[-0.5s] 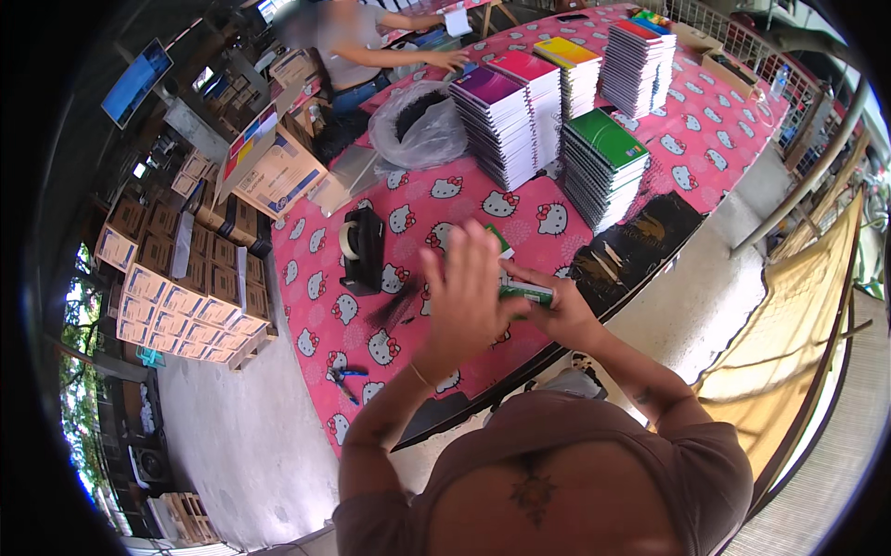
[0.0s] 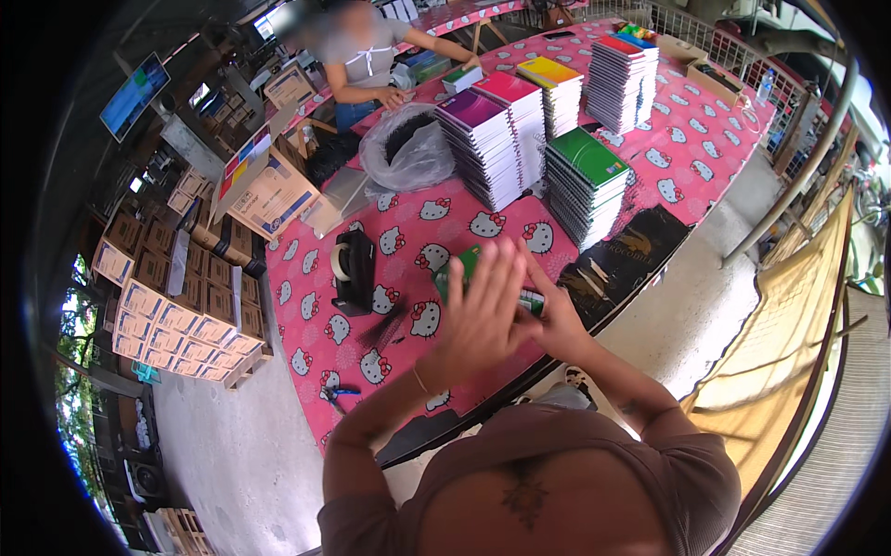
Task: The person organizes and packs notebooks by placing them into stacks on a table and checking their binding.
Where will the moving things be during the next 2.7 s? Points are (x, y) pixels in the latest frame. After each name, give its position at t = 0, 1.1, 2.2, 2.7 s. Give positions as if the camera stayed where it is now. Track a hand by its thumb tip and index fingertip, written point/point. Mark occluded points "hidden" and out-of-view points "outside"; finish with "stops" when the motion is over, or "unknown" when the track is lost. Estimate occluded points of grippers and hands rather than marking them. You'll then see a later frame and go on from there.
small green spiral notebook: (526, 299) (602, 244) hidden hidden
left hand: (539, 327)/(509, 261) (599, 240)/(596, 221) (511, 178)/(502, 163) (481, 308)/(483, 286)
right hand: (520, 312)/(528, 240) (616, 235)/(621, 229) (612, 142)/(613, 128) (539, 268)/(535, 254)

